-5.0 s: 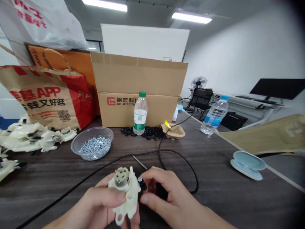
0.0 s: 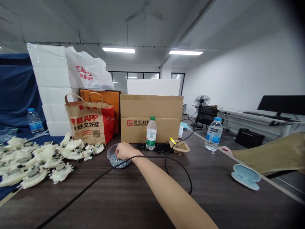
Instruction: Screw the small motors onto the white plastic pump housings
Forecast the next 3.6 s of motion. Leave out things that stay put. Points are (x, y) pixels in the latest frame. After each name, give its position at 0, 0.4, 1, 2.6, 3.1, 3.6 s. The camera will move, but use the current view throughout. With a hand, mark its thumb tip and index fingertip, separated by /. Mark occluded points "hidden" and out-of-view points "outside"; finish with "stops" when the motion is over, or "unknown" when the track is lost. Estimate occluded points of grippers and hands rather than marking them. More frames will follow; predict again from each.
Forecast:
white pump housing with motor: hidden outside (154, 188) (160, 189) (155, 184) (150, 179)
black cable: (143, 156) (151, 157) (179, 166) (177, 170) (177, 167) (163, 161)
right hand: (115, 154)/(116, 150) (123, 143)/(124, 139) (153, 159)/(155, 160) (157, 156)/(158, 153) (160, 162)/(161, 164) (167, 176)/(163, 170)

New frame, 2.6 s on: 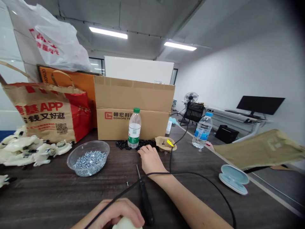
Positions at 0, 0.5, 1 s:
white pump housing with motor: (126, 225) (121, 210) (117, 200)
black cable: (160, 173) (159, 171) (142, 168)
right hand: (139, 157)/(140, 154) (141, 165)/(142, 167) (143, 190)/(140, 180)

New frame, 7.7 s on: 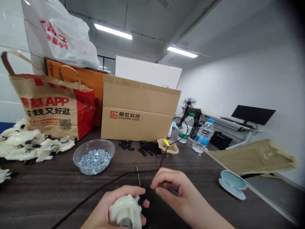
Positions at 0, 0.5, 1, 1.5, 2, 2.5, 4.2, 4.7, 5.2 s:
white pump housing with motor: (126, 212) (127, 216) (129, 218) (128, 220) (130, 228) (129, 213) (128, 220) (127, 219) (124, 204)
small black rubber mount: (142, 200) (142, 201) (142, 201) (142, 198) hidden hidden (145, 214) (144, 210) (139, 193)
small silver screw: hidden (148, 208) (144, 207) (142, 205) (145, 211) hidden hidden hidden hidden
right hand: (156, 186)/(150, 190) (148, 208)/(146, 212) (145, 206)/(144, 210) (142, 207)/(145, 199) (144, 213)/(137, 215) (139, 204)/(144, 204) unknown

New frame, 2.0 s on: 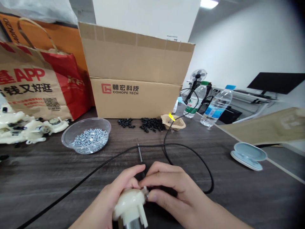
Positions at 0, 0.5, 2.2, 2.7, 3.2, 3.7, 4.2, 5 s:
white pump housing with motor: (130, 207) (127, 193) (125, 202) (124, 201) (121, 185) (121, 185) (120, 184) (118, 175)
small black rubber mount: hidden hidden (146, 196) (145, 191) (139, 173) (140, 168) (139, 167) (133, 159)
left hand: outside/(145, 168) (147, 220)/(143, 174) outside/(150, 189) outside/(148, 184) (137, 213)/(141, 168) (137, 208)/(138, 166) (137, 208)/(133, 162) (132, 185)/(133, 154)
right hand: (145, 194)/(136, 196) (139, 184)/(146, 182) unknown

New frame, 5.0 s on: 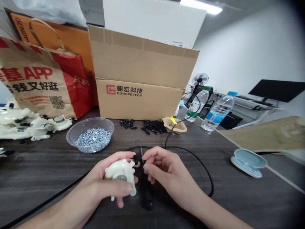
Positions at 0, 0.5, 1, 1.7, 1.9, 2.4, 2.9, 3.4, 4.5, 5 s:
white pump housing with motor: (121, 176) (124, 184) (123, 185) (123, 189) (123, 190) (124, 192) (122, 206) (120, 194) (118, 185) (120, 188)
small black rubber mount: (136, 161) (142, 168) (142, 173) (142, 176) (143, 177) (143, 186) (141, 195) (139, 186) (138, 171) (139, 176)
left hand: (135, 186)/(136, 155) (139, 207)/(137, 158) (136, 208)/(139, 169) (137, 210)/(139, 171) (136, 213)/(138, 173) (138, 223)/(141, 175) outside/(143, 191) outside/(140, 179) (131, 205)/(138, 166) (134, 210)/(140, 168)
right hand: (144, 165)/(144, 160) (139, 170)/(136, 168) (137, 180)/(140, 175) (131, 190)/(144, 176) (132, 190)/(145, 175) (135, 207)/(146, 186) (133, 219)/(149, 190) (155, 164)/(149, 163) (147, 170)/(145, 175) (140, 180)/(141, 186)

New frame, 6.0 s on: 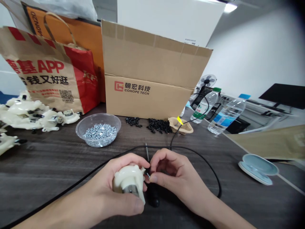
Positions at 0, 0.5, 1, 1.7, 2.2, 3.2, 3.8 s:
white pump housing with motor: (130, 182) (130, 182) (131, 185) (130, 184) (131, 186) (131, 193) (130, 189)
small black rubber mount: (147, 172) (147, 169) (147, 170) (146, 173) (146, 174) (147, 179) (148, 176)
small silver screw: (148, 176) (146, 176) (146, 177) (145, 177) (146, 179) (147, 185) (146, 182)
left hand: (145, 210)/(148, 166) (144, 205)/(145, 157) (138, 211)/(146, 160) (142, 206)/(150, 167) (141, 210)/(151, 170) (134, 213)/(144, 156) (129, 212)/(143, 158)
right hand: (146, 176)/(151, 171) (145, 178)/(145, 168) (145, 178)/(145, 170) (142, 179)/(152, 172) (143, 180)/(143, 173) (146, 187)/(133, 176) (146, 184)/(139, 179)

